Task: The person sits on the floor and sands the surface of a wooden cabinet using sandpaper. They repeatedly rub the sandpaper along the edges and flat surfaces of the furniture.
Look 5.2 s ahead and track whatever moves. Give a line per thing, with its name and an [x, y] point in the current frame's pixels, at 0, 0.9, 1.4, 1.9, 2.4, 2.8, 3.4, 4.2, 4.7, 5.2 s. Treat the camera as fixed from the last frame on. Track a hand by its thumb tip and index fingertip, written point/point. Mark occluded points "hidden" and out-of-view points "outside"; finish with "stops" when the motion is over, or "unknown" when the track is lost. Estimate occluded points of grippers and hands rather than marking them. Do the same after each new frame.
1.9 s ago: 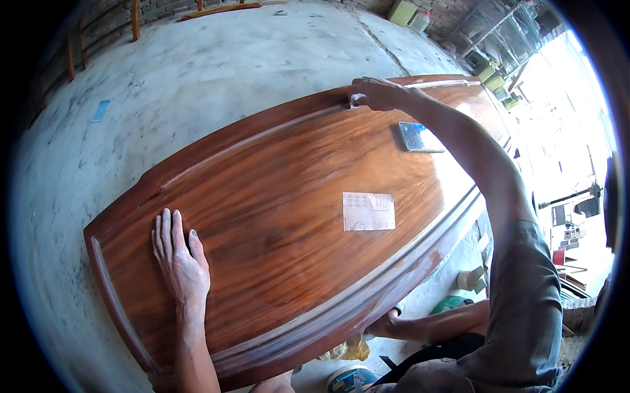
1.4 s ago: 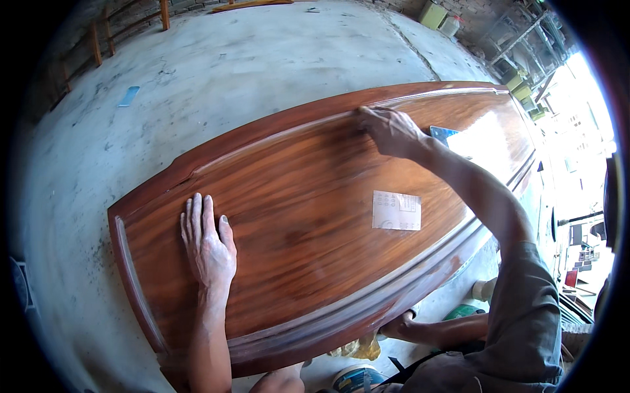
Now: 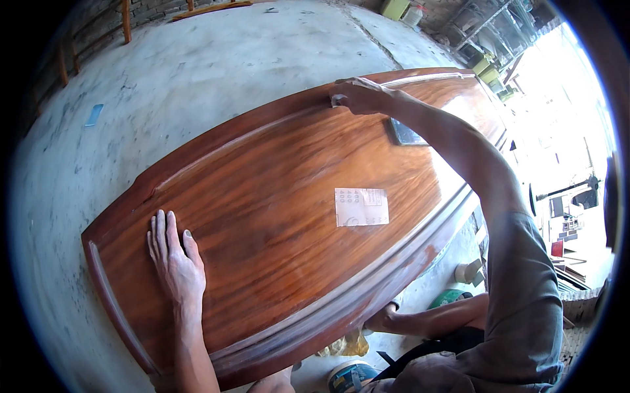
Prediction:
small folded sandpaper: [338, 100] [282, 119] [282, 123] [235, 141] [189, 170] [176, 177] [268, 128] [361, 86] [344, 91] [346, 90]
right hand: [345, 103]/[333, 100] [285, 122]/[284, 122] [281, 124]/[280, 127] [241, 142]/[236, 145] [198, 165]/[197, 163] [183, 173]/[186, 172] [263, 133]/[259, 135] [363, 86]/[362, 84] [351, 91]/[346, 91] [344, 92]/[340, 93]

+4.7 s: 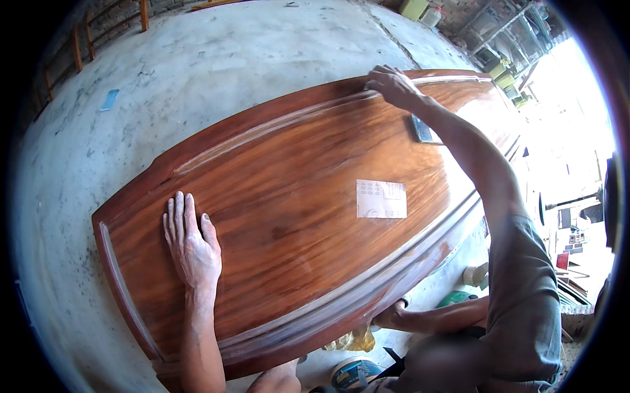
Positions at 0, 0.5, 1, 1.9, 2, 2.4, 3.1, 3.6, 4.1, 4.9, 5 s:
small folded sandpaper: [369, 86] [372, 85] [326, 94] [228, 128] [196, 145] [187, 150] [181, 156] [283, 106] [208, 139] [175, 160] [165, 163]
left hand: [203, 217]/[188, 194] [208, 214]/[192, 193] [213, 211]/[196, 191] [215, 208]/[197, 191] stops
right hand: [376, 86]/[371, 86] [370, 87]/[366, 87] [317, 102]/[313, 102] [228, 132]/[227, 131] [205, 144]/[204, 141] [190, 146]/[190, 148] [185, 151]/[179, 152] [269, 110]/[270, 111] [215, 136]/[212, 138] [167, 165]/[169, 161] [161, 168]/[163, 163]

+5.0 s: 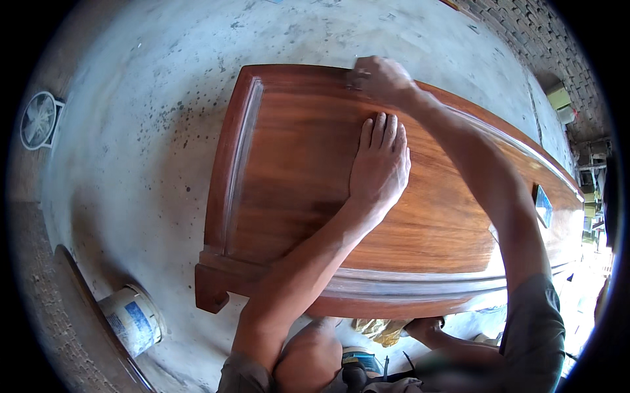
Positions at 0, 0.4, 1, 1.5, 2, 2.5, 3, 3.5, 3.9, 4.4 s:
small folded sandpaper: [352, 82] [346, 83] [369, 81] [325, 89] [275, 84] [266, 83] [257, 83] [362, 99] [353, 99] [264, 87]
left hand: [400, 151]/[392, 127] [230, 115]/[209, 115] [239, 130]/[228, 141] [237, 132]/[229, 141] [240, 133]/[229, 139] [243, 129]/[230, 135] [243, 130]/[232, 135] [237, 132]/[229, 143] [237, 132]/[230, 142] [242, 130]/[233, 140]
right hand: [348, 82]/[347, 80] [359, 82]/[349, 81] [372, 87]/[371, 86] [337, 90]/[334, 88] [273, 91]/[275, 85] [264, 87]/[269, 80] [269, 87]/[272, 81] [365, 103]/[365, 97] [354, 97]/[351, 93] [286, 94]/[283, 91]

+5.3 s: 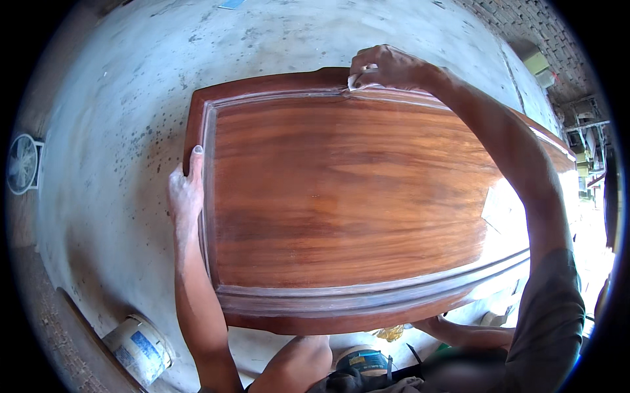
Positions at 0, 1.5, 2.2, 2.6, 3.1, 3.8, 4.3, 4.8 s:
small folded sandpaper: [353, 83] [324, 94] [235, 99] [294, 95] [360, 86] [463, 222] stops
left hand: [200, 149]/[195, 158] [201, 146]/[198, 159] [204, 146]/[197, 164] [200, 149]/[196, 162] [190, 153]/[182, 158] [182, 159]/[173, 149] [252, 185]/[240, 175] [330, 191]/[311, 184]
right hand: [353, 86]/[352, 82] [309, 95]/[324, 92] [230, 106]/[238, 96] [279, 95]/[287, 92] [350, 104]/[346, 94] [493, 354]/[496, 350] [456, 365]/[459, 362] [415, 385]/[429, 380]

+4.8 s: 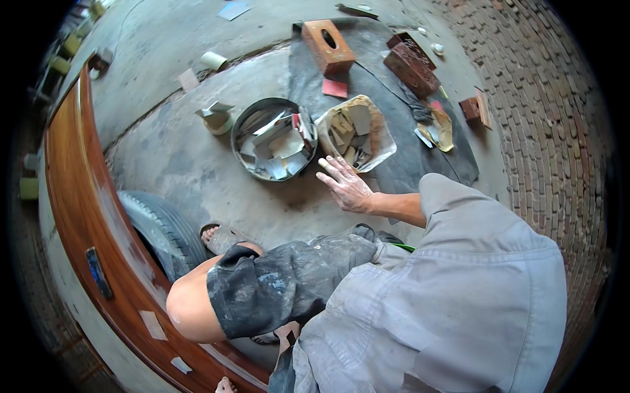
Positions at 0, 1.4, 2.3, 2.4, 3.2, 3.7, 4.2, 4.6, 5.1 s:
white plastic tub of sandpaper scraps: [355, 134] [355, 134] [346, 119] [352, 115] [370, 105] stops
left hand: [226, 376]/[230, 380] [264, 313]/[257, 318] [258, 297]/[251, 297] [258, 297]/[251, 297] [283, 256]/[276, 255] [289, 251]/[281, 248] [294, 236]/[285, 234] [289, 216]/[281, 212] [283, 217]/[275, 211]
right hand: [334, 189]/[319, 175] [376, 189]/[372, 190] [357, 146]/[352, 144] [363, 141]/[358, 139] [396, 142]/[387, 143] [448, 128]/[452, 124] [443, 106]/[444, 104] [444, 105]/[448, 107] [429, 95]/[429, 97]

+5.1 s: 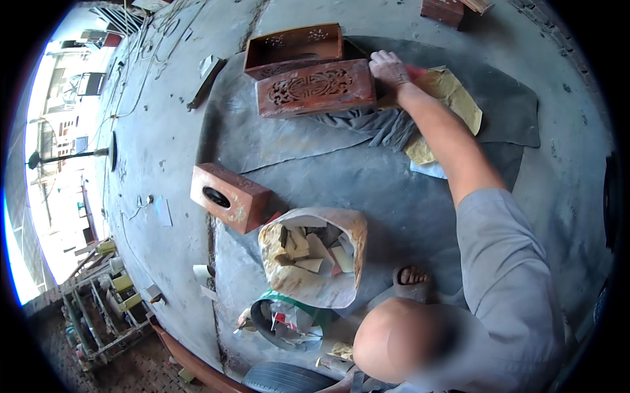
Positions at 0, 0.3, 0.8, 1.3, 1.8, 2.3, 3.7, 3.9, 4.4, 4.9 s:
yellow utility knife: [398, 58] [402, 83] [270, 347] outside [273, 361] [284, 348] outside outside outside hidden
thin wooden stick: [380, 60] [387, 58] [309, 213] [242, 344] [254, 327] [243, 339] outside outside outside outside
left hand: [342, 351]/[337, 345] [348, 353]/[342, 346] outside outside outside outside outside stops
right hand: [373, 69]/[375, 68] [426, 91]/[426, 88] [363, 261]/[355, 256] [250, 362]/[249, 355] [260, 335]/[260, 326] [237, 342]/[241, 336] outside outside outside outside

